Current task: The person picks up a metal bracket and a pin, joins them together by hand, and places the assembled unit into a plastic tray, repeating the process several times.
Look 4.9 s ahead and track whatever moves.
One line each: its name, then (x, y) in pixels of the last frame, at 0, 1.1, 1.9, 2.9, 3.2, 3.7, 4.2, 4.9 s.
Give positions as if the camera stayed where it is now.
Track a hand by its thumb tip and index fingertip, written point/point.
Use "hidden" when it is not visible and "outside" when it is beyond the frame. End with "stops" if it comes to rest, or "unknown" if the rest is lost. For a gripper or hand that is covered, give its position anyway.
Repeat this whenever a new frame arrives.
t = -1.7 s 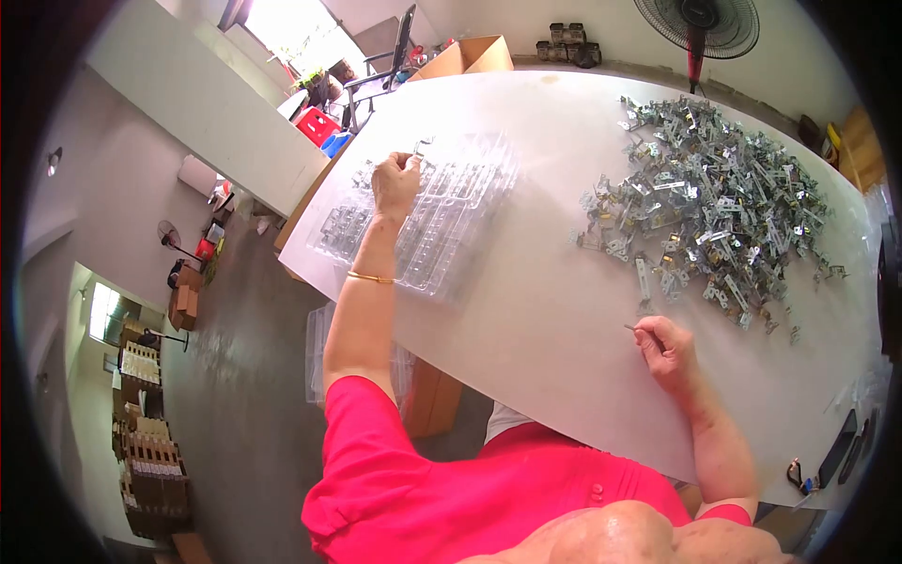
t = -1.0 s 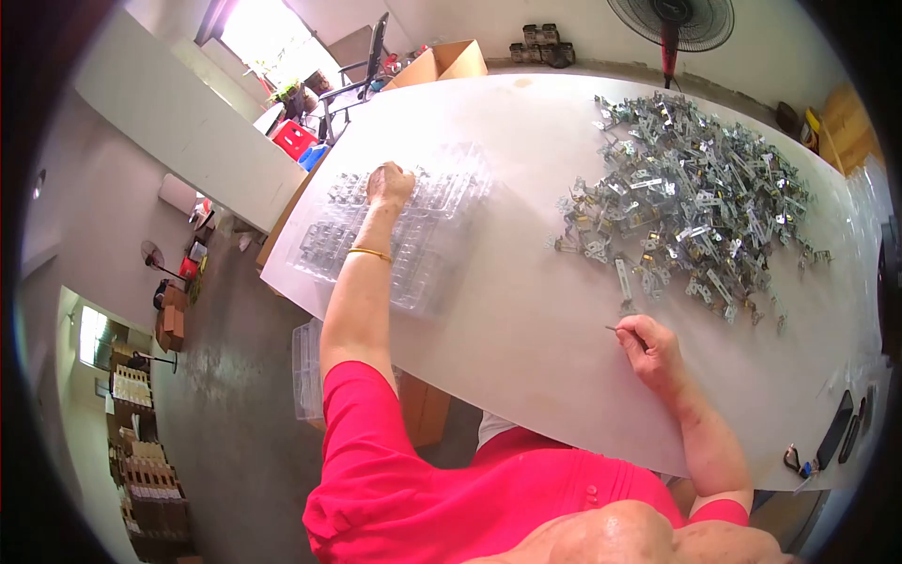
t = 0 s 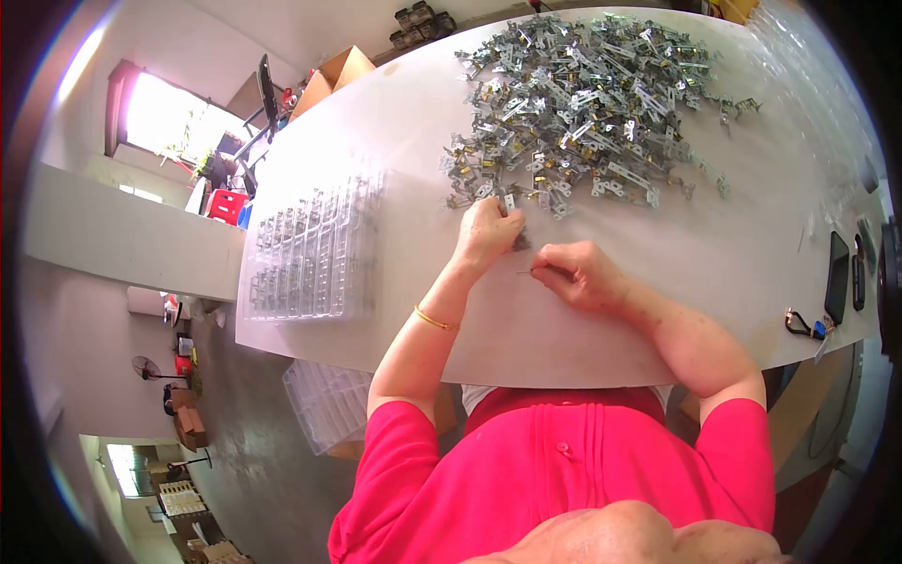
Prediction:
thin metal pin tool: (526, 272) (549, 217) (555, 208) (544, 223) (557, 208) (543, 218) (537, 222) (559, 212)
metal bracket: (514, 221) (480, 233) (516, 232) (532, 239) (511, 236) (516, 229) (528, 235) (525, 240)
left hand: (518, 213)/(507, 230) (474, 227)/(479, 243) (515, 215)/(532, 239) (536, 241)/(530, 250) (510, 220)/(526, 243) (507, 220)/(526, 243) (520, 231)/(529, 253) (521, 234)/(531, 265)
right hand: (539, 277)/(539, 273) (553, 226)/(551, 224) (563, 217)/(561, 215) (551, 228)/(550, 221) (561, 219)/(560, 217) (551, 228)/(554, 229) (554, 228)/(543, 225) (562, 217)/(557, 220)

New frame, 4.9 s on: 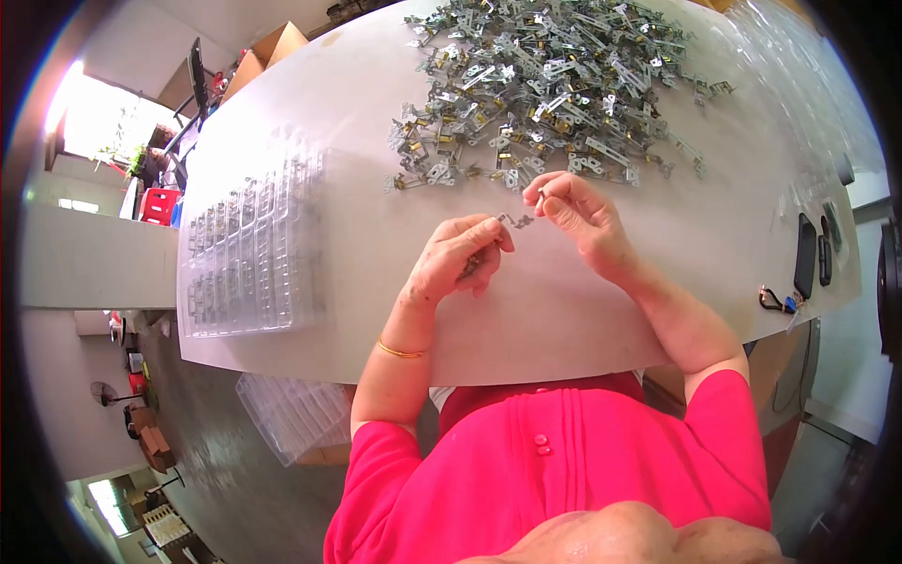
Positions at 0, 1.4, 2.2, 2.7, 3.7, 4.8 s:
thin metal pin tool: (543, 195) (514, 216) (518, 217) (516, 208) (514, 216) (523, 200)
metal bracket: (502, 226) (491, 221) (503, 225) (493, 212) (512, 237) (499, 200)
left hand: (498, 220)/(507, 253) (487, 211)/(500, 235) (512, 232)/(494, 238) (480, 205)/(494, 231) (520, 243)/(500, 248) (500, 220)/(497, 207)
right hand: (547, 201)/(540, 203) (524, 223)/(523, 227) (523, 224)/(525, 217) (524, 219)/(525, 222) (524, 221)/(516, 219) (535, 210)/(532, 201)

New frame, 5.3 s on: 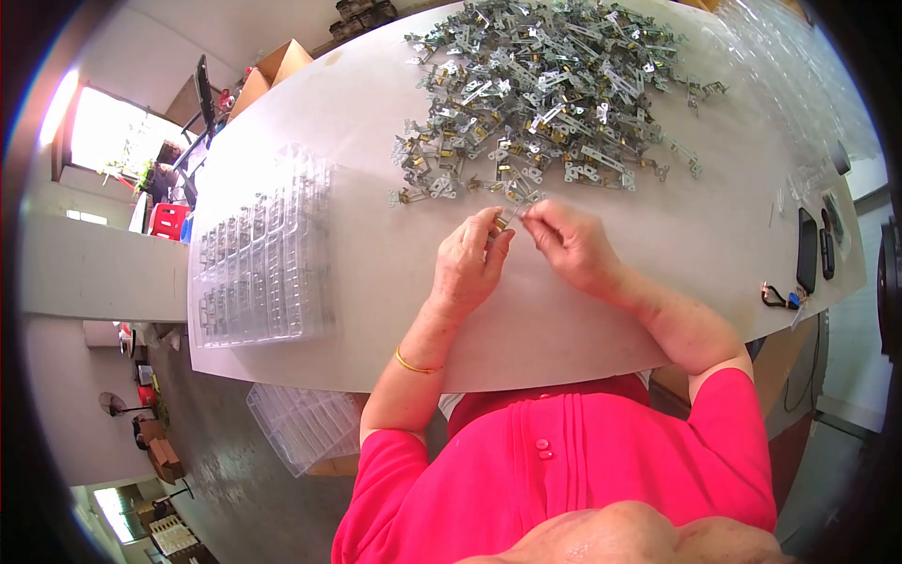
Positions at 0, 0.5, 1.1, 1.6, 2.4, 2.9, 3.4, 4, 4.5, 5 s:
thin metal pin tool: (519, 216) (521, 211) (514, 218) (504, 242) (495, 258) (496, 259) (498, 258) (498, 260) (498, 257) (512, 220)
metal bracket: (503, 220) (479, 238) (457, 244) (383, 232) (260, 281) hidden hidden hidden hidden hidden
left hand: (506, 233)/(498, 211) (473, 254)/(465, 254) (454, 258)/(438, 252) (375, 254)/(366, 247) (259, 285)/(256, 290) (326, 241)/(321, 244) (440, 202)/(438, 182) (433, 200)/(438, 182) (405, 197)/(415, 184) (396, 178)/(410, 161)
right hand: (529, 226)/(528, 222) (532, 221)/(529, 220) (525, 229)/(524, 229) (519, 246)/(519, 244) (510, 260)/(512, 258) (512, 261)/(513, 257) (514, 264)/(515, 259) (514, 264)/(516, 260) (515, 263)/(516, 258) (522, 233)/(521, 234)

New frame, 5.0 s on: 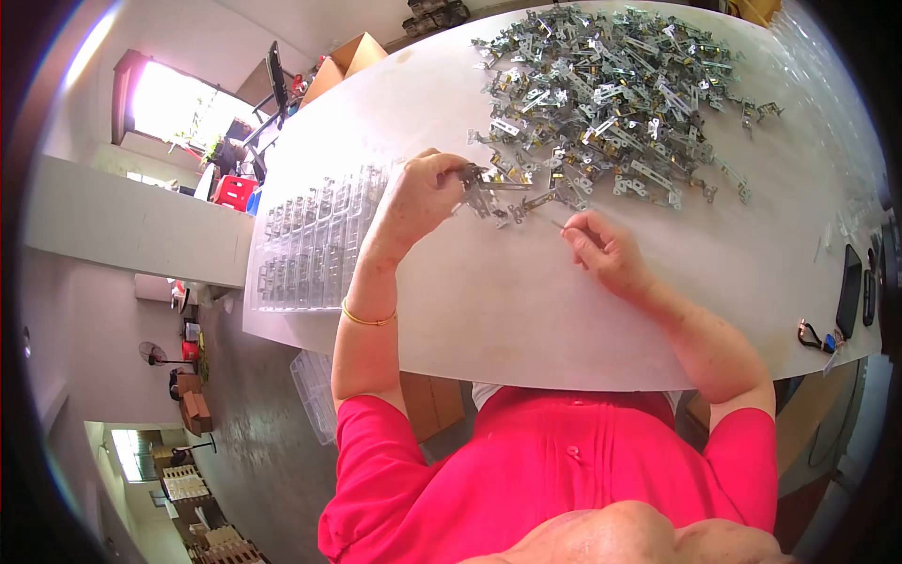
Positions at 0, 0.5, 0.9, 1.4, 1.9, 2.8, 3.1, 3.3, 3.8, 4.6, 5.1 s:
thin metal pin tool: (558, 226) (570, 211) (566, 212) (567, 214) (566, 217) (536, 303) (529, 347) (524, 340) (539, 288) (560, 202) (553, 210)
metal bracket: (482, 179) (473, 170) (468, 184) (466, 211) (447, 234) (477, 217) (431, 241) (458, 239) (494, 218) (532, 211) (541, 218)
metal bracket: (482, 204) (481, 200) (482, 206) (467, 249) (508, 198) stops
metal bracket: hidden hidden hidden hidden (469, 207) (559, 325) hidden hidden hidden hidden hidden
left hand: (452, 176)/(466, 162) (454, 151)/(455, 141) (452, 177)/(453, 189) (454, 221)/(445, 220) (447, 241)/(437, 241) (462, 212)/(478, 212) (421, 239)/(433, 241) (451, 234)/(464, 241) (487, 215)/(501, 224) (531, 209)/(540, 227) (543, 227)/(536, 225)
right hand: (566, 239)/(565, 240) (577, 223)/(575, 226) (573, 223)/(573, 228) (573, 224)/(572, 230) (573, 226)/(572, 231) (557, 294)/(559, 295) (552, 341)/(564, 339) (547, 339)/(553, 336) (589, 195)/(588, 190) (569, 212)/(573, 214) (563, 217)/(563, 209)

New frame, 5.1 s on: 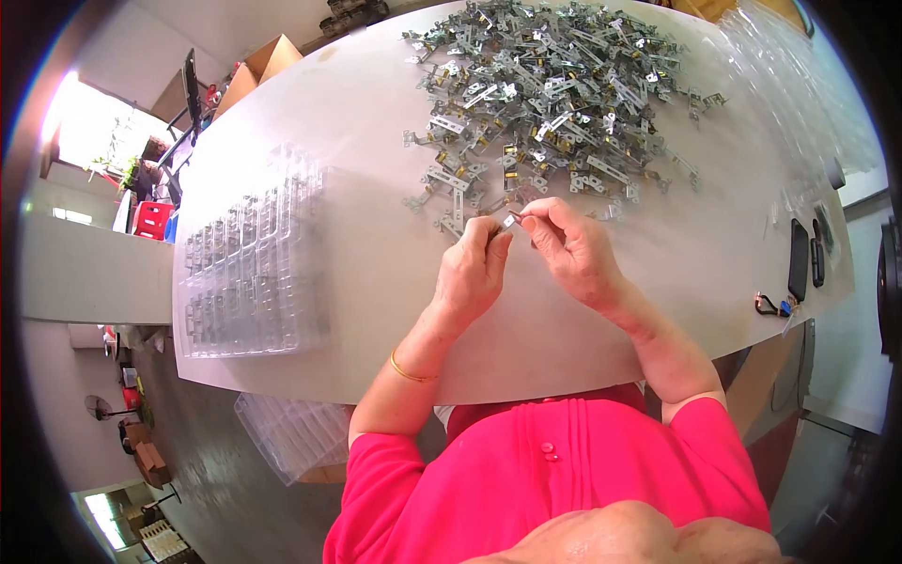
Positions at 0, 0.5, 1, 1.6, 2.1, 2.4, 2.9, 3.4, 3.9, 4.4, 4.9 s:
thin metal pin tool: (519, 216) (541, 209) (532, 217) (534, 225) (533, 231) (540, 225) (533, 228) (526, 231) (527, 233) (553, 211) (528, 222)
metal bracket: (505, 226) (498, 222) (502, 221) (529, 243) (519, 230) (513, 244) (505, 224) (505, 236) (514, 237) (510, 235) (506, 229)
left hand: (504, 234)/(496, 232) (484, 218)/(501, 234) (493, 226)/(501, 237) (516, 249)/(511, 250) (506, 230)/(512, 245) (489, 224)/(520, 242) (495, 236)/(512, 208) (501, 231)/(512, 251) (511, 242)/(503, 248) (516, 242)/(511, 252) (496, 229)/(505, 253)
right hand: (530, 223)/(530, 214) (551, 217)/(555, 218) (541, 227)/(545, 231) (548, 226)/(536, 233) (549, 237)/(548, 234) (547, 235)/(544, 230) (549, 218)/(538, 220) (538, 242)/(539, 241) (536, 245)/(536, 228) (554, 226)/(553, 218) (539, 233)/(536, 225)

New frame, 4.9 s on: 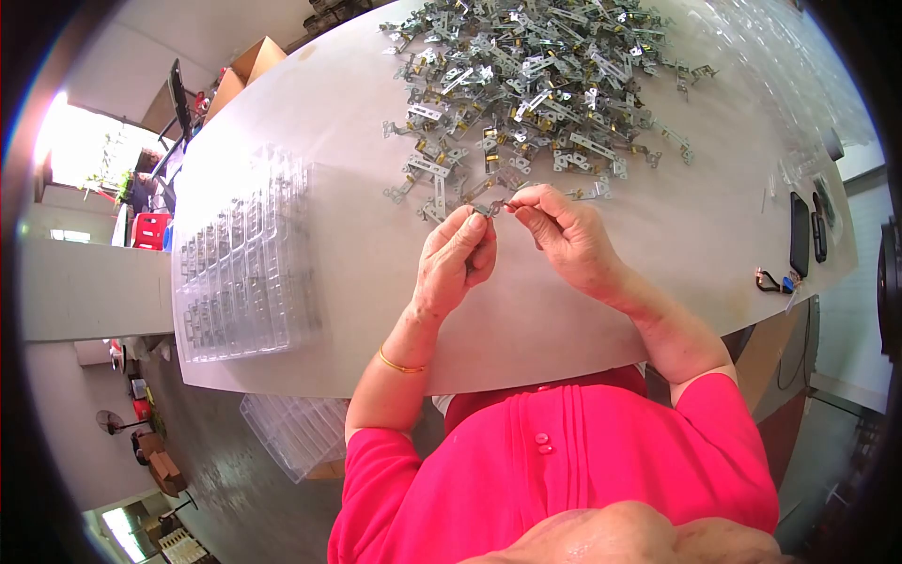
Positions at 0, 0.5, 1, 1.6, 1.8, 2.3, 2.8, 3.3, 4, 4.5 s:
thin metal pin tool: (507, 204) (501, 210) (515, 205) (527, 183) (511, 203) (509, 207) (514, 215) (537, 174) (556, 170) (501, 233)
metal bracket: (485, 213) (511, 228) (504, 221) (510, 215) (498, 209) (499, 213) (498, 213) (525, 250) (520, 230) (274, 185)
left hand: (474, 213)/(485, 238) (504, 236)/(498, 241) (504, 235)/(492, 236) (502, 234)/(510, 231) (496, 228)/(492, 214) (500, 230)/(490, 205) (499, 232)/(490, 213) (522, 260)/(510, 254) (513, 250)/(497, 247) (271, 216)/(271, 217)
right hand: (519, 215)/(516, 207) (527, 213)/(513, 210) (526, 208)/(521, 206) (537, 191)/(535, 186) (526, 210)/(524, 203) (523, 219)/(523, 212) (528, 223)/(531, 219) (549, 186)/(551, 191) (559, 187)/(553, 185) (508, 235)/(511, 237)

